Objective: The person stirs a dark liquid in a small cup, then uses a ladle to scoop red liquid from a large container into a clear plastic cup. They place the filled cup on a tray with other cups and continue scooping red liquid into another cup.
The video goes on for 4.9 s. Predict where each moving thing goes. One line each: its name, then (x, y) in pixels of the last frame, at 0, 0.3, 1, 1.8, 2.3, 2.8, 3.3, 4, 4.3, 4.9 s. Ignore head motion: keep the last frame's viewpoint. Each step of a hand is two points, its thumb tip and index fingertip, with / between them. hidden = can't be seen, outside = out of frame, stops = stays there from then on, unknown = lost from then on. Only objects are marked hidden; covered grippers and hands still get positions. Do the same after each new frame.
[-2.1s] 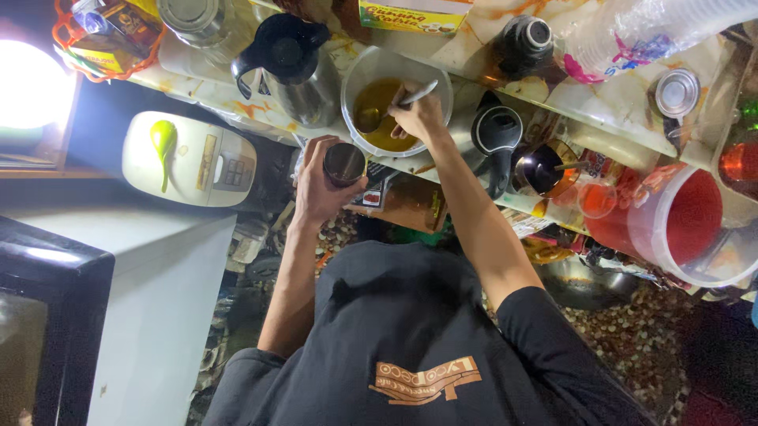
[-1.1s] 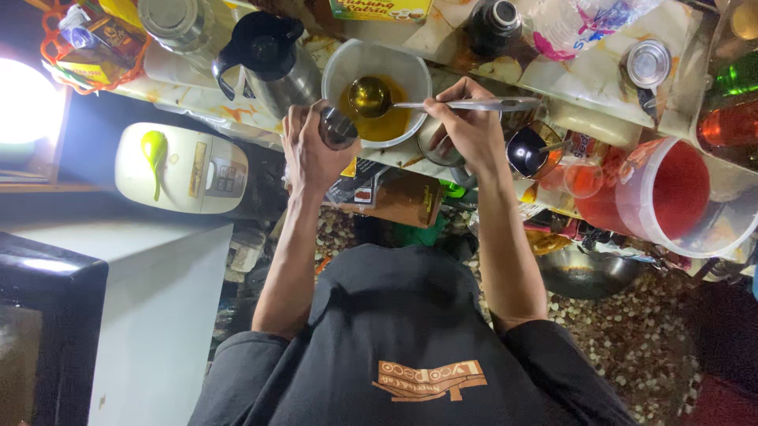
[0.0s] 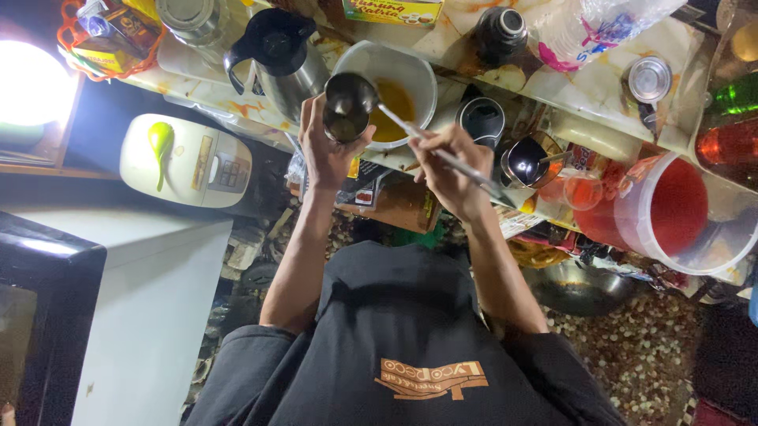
small steel cup: (343, 123) (347, 127) (328, 135) (324, 127) (329, 129) (338, 128) (336, 135) (335, 131) (336, 136) (345, 146)
long-handled steel ladle: (418, 135) (440, 114) (383, 98) (407, 108) (426, 111) (418, 117) (409, 124) (408, 148) (411, 155) (418, 182)
left hand: (374, 128)/(337, 96) (374, 138)/(341, 101) (352, 144)/(317, 110) (343, 143)/(313, 103) (354, 143)/(316, 106) (368, 135)/(327, 100) (366, 137)/(331, 113) (367, 133)/(328, 115) (367, 139)/(323, 112) (375, 155)/(341, 123)
right hand: (417, 142)/(427, 149) (441, 114)/(451, 121) (367, 95)/(373, 85) (399, 107)/(411, 104) (425, 109)/(437, 109) (409, 116)/(425, 118) (400, 123)/(416, 124) (407, 154)/(409, 153) (415, 171)/(419, 172) (415, 192)/(421, 197)

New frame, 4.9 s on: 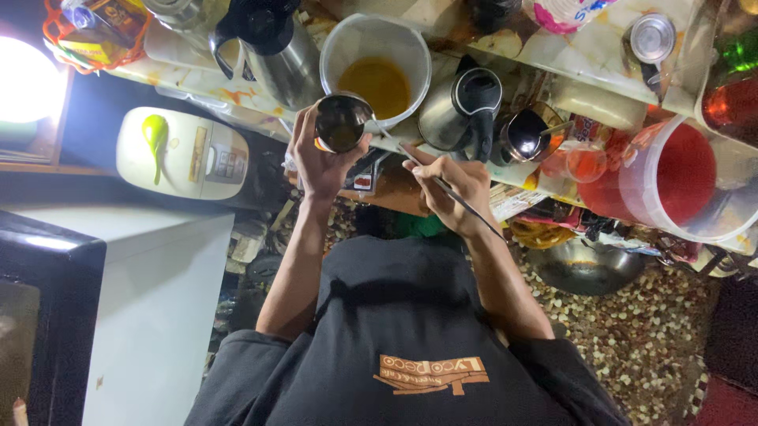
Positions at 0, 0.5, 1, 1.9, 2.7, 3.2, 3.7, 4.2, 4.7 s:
small steel cup: (339, 128) (363, 137) (406, 145) (496, 175) (485, 180) (482, 175) (487, 167) (495, 157) (498, 158)
long-handled steel ladle: (415, 161) (432, 177) (479, 179) (551, 164) (536, 163) (546, 168) (564, 169) (576, 182) (545, 203)
left hand: (370, 136)/(333, 104) (389, 144)/(360, 108) (434, 158)/(410, 119) (515, 193)/(502, 154) (498, 195)/(485, 161) (491, 190)/(478, 153) (497, 183)/(483, 144) (511, 173)/(494, 138) (517, 174)/(497, 135)
right hand: (412, 171)/(419, 176) (430, 186)/(437, 189) (481, 191)/(491, 199) (546, 170)/(551, 176) (530, 159)/(539, 160) (547, 164)/(552, 171) (567, 170)/(574, 175) (573, 180)/(580, 186) (546, 214)/(548, 220)

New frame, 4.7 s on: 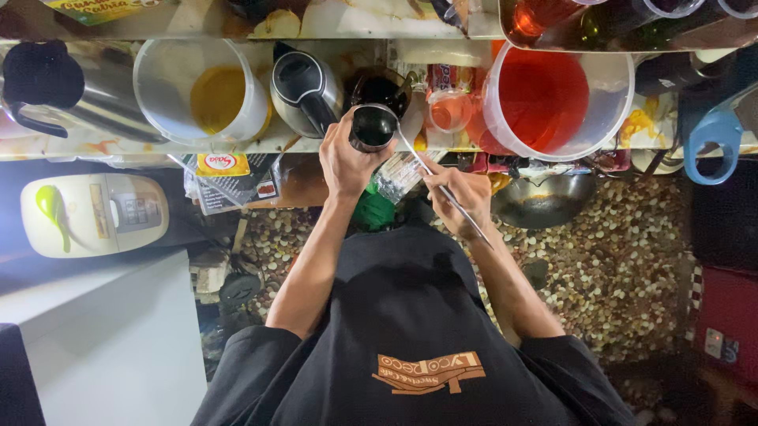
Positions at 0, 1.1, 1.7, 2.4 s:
small steel cup: (372, 131) (364, 149) (361, 149) (372, 136)
long-handled steel ladle: (423, 164) (414, 131) (423, 118) (450, 123)
left hand: (396, 141)/(363, 109) (383, 159)/(357, 127) (378, 162)/(352, 128) (386, 145)/(360, 111)
right hand: (427, 175)/(432, 180) (409, 127)/(410, 125) (419, 114)/(429, 113) (450, 123)/(464, 125)

